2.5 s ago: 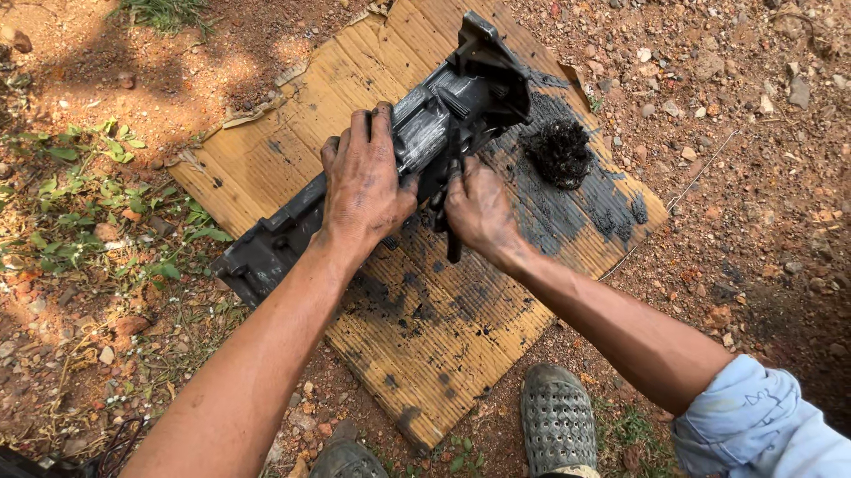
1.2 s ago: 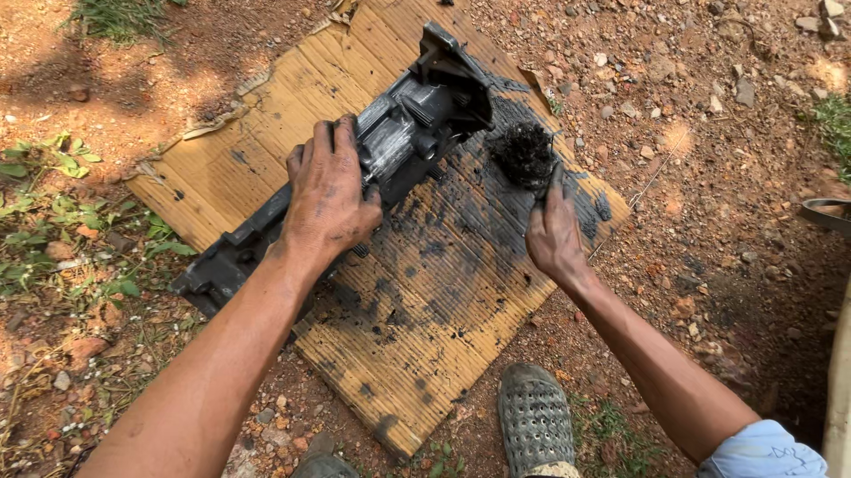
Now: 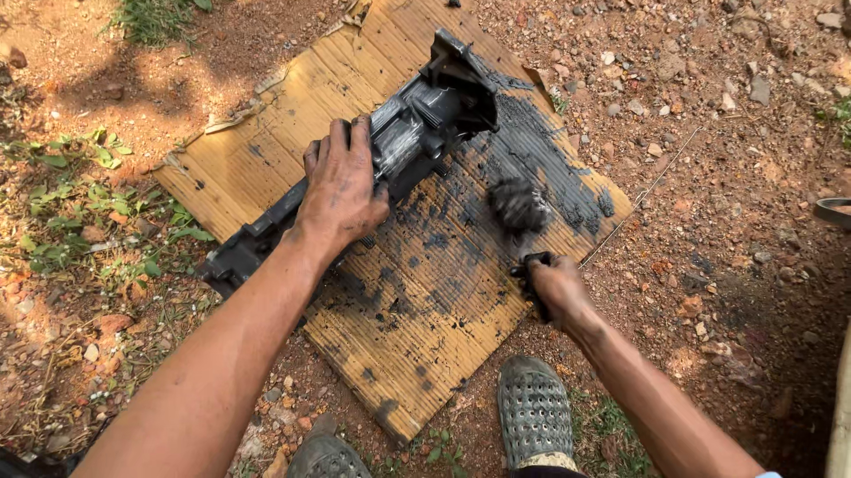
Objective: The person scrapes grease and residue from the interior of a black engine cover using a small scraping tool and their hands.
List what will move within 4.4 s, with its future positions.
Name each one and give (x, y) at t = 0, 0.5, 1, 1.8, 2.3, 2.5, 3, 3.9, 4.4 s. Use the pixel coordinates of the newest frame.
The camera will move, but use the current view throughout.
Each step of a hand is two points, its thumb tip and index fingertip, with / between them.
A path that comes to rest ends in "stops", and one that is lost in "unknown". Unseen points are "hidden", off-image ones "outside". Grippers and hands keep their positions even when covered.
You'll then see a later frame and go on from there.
small black scraping brush: (532, 272) (522, 234) (523, 218) (431, 177) (419, 173) (429, 174) (416, 187) (459, 145) (453, 137)
greasy black steel wool ball: (516, 206) (477, 196) (513, 211) stops
right hand: (533, 266)/(523, 266) (523, 240)/(523, 203) (529, 234)/(531, 185) (427, 197)/(427, 145) (419, 196)/(421, 146) (420, 195)/(416, 158) (422, 207)/(424, 152) (468, 164)/(441, 133) (469, 153)/(446, 126)

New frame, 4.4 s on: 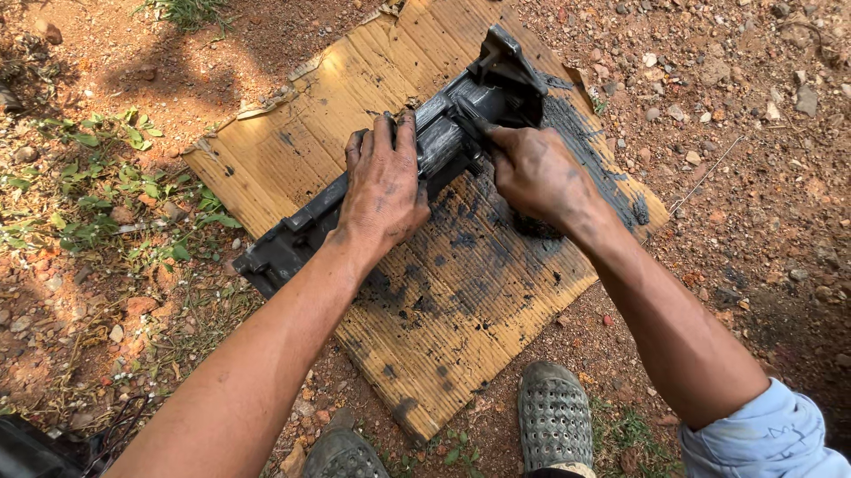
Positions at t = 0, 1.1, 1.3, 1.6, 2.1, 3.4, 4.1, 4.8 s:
small black scraping brush: (489, 137) (460, 164) (466, 159) (462, 170) (529, 143) (541, 113) (525, 86) (516, 117)
left hand: (412, 196)/(400, 117) (413, 188)/(403, 115) (415, 186)/(402, 112) (415, 187)/(400, 110) (412, 189)/(397, 114) (474, 167)/(400, 98) (475, 160)/(400, 102) (470, 146)/(389, 86)
right hand: (506, 154)/(483, 125) (465, 179)/(449, 152) (471, 175)/(450, 133) (478, 183)/(464, 138) (535, 145)/(525, 136) (510, 136)/(488, 127) (505, 112)/(509, 122) (510, 123)/(501, 117)

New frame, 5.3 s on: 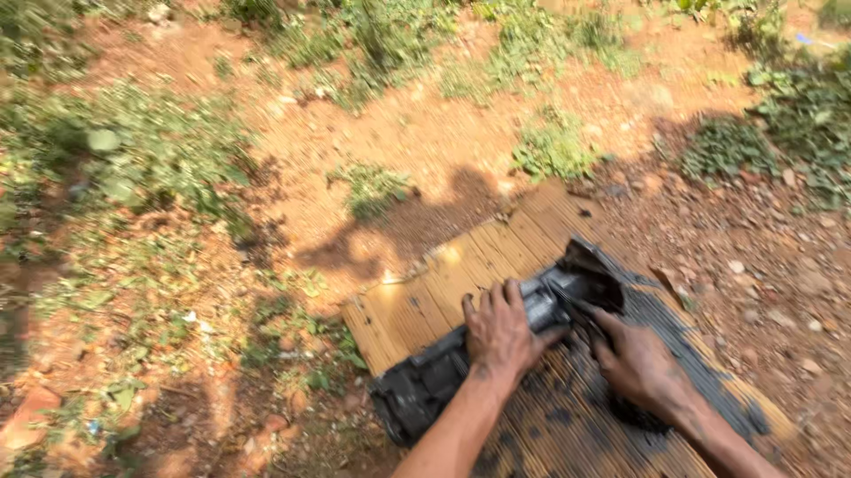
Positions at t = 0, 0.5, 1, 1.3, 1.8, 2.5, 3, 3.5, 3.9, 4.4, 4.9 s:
black engine cover: (496, 343) (539, 366) (409, 256) (416, 234) (414, 221) (411, 218) stops
small black scraping brush: (590, 328) (644, 370) (520, 236) (519, 211) (513, 211) (510, 210) (501, 215) (495, 219) stops
left hand: (570, 331)/(509, 279) (606, 363)/(555, 308) (488, 243)/(431, 190) (494, 221)/(440, 170) (486, 210)/(442, 157) (486, 210)/(437, 156) (482, 209)/(436, 156) (478, 212)/(435, 157) (478, 215)/(437, 158) (483, 214)/(431, 162) (483, 213)/(433, 150)
right hand: (599, 340)/(586, 301) (653, 378)/(644, 372) (530, 248)/(520, 223) (530, 228)/(521, 202) (522, 223)/(508, 198) (521, 222)/(507, 210) (517, 226)/(502, 220) (509, 223)/(500, 230) (493, 238)/(490, 206) (491, 229)/(490, 192) (493, 228)/(493, 193)

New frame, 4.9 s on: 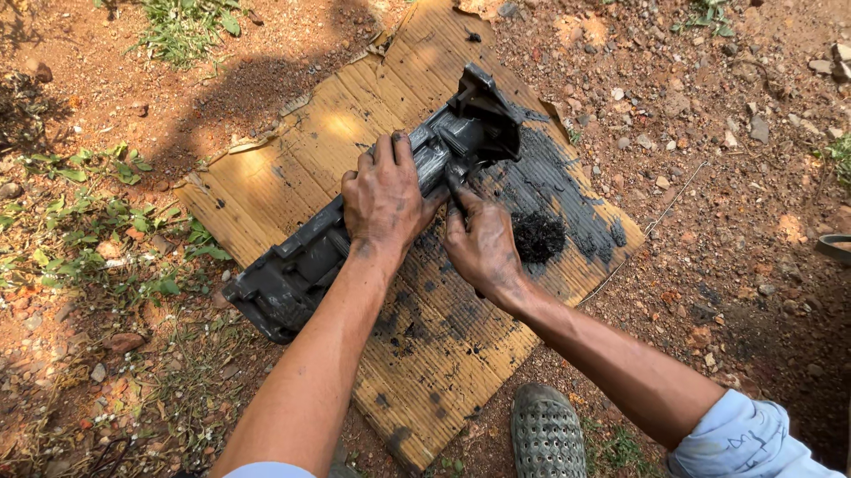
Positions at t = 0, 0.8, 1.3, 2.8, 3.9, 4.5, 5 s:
small black scraping brush: (460, 203) (500, 182) (492, 184) (492, 173) (484, 195) (485, 189) (519, 176)
right hand: (462, 213)/(460, 177) (508, 180)/(499, 172) (492, 178)/(486, 190) (502, 201)/(485, 165) (492, 208)/(483, 163) (493, 205)/(482, 167) (524, 186)/(501, 139)

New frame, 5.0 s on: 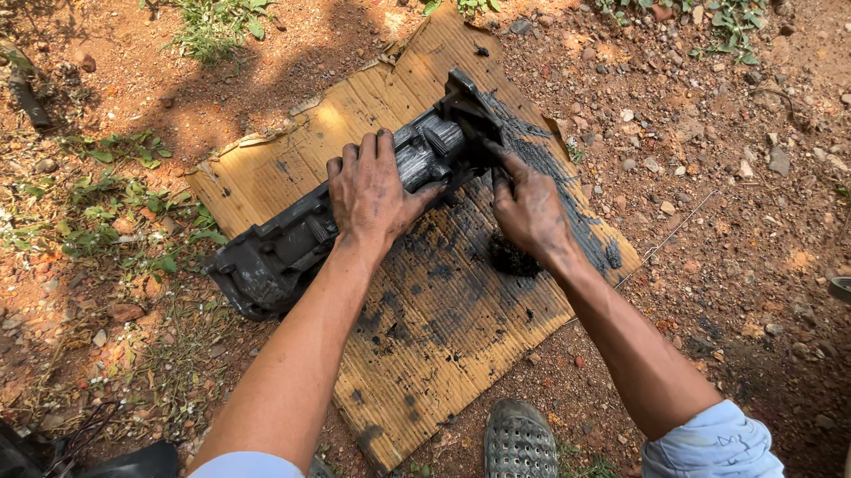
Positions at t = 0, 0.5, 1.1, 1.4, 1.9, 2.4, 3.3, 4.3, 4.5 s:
black engine cover: (356, 202) (358, 204) (355, 204) (349, 204) (332, 187) (346, 191) (338, 194) (342, 203) (343, 209)
small black scraping brush: (503, 179) (490, 182) (475, 198) (483, 191) (488, 204) (479, 201) (456, 156) stops
left hand: (440, 191)/(386, 138) (442, 194)/(388, 140) (442, 196)/(386, 142) (445, 189)/(373, 128) (408, 173)/(342, 107) (410, 186)/(370, 132) (386, 177)/(367, 132) (359, 202)/(329, 183) (377, 188)/(350, 161)
right hand: (507, 188)/(488, 142) (504, 196)/(489, 154) (485, 209)/(477, 165) (474, 203)/(471, 165) (489, 221)/(482, 188) (483, 236)/(487, 196) (462, 177)/(460, 140) (468, 158)/(449, 129) (463, 170)/(448, 139)

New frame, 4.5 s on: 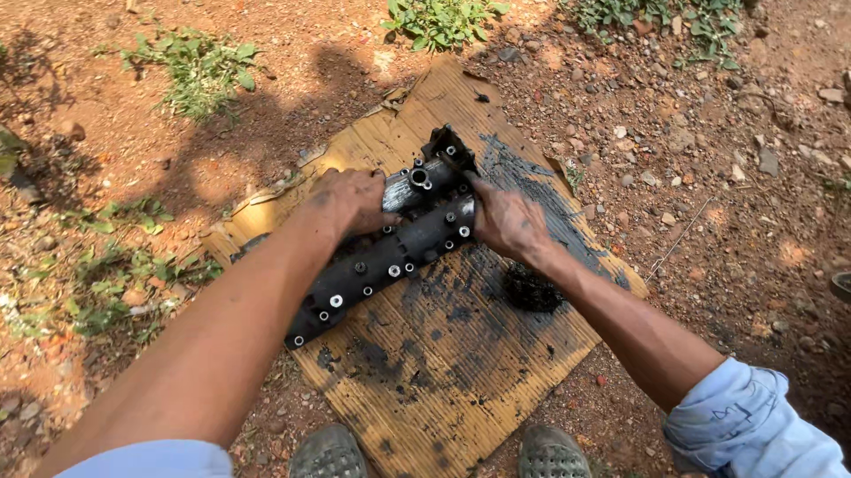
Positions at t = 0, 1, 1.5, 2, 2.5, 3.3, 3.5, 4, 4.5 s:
black engine cover: (362, 239) (354, 228) (361, 221) (359, 219) stops
small black scraping brush: (476, 189) (467, 206) (462, 214) (470, 210) (468, 195) (464, 209) (460, 210) (474, 180) (456, 157)
left hand: (395, 220)/(369, 193) (400, 196)/(377, 179) (408, 191)/(393, 171) stops
right hand: (477, 204)/(463, 174) (476, 217)/(463, 184) (472, 231)/(466, 194) (470, 229)/(464, 199) (475, 229)/(470, 192) (476, 235)/(472, 202) (469, 233)/(466, 196) (470, 195)/(463, 165) (470, 177)/(460, 152)

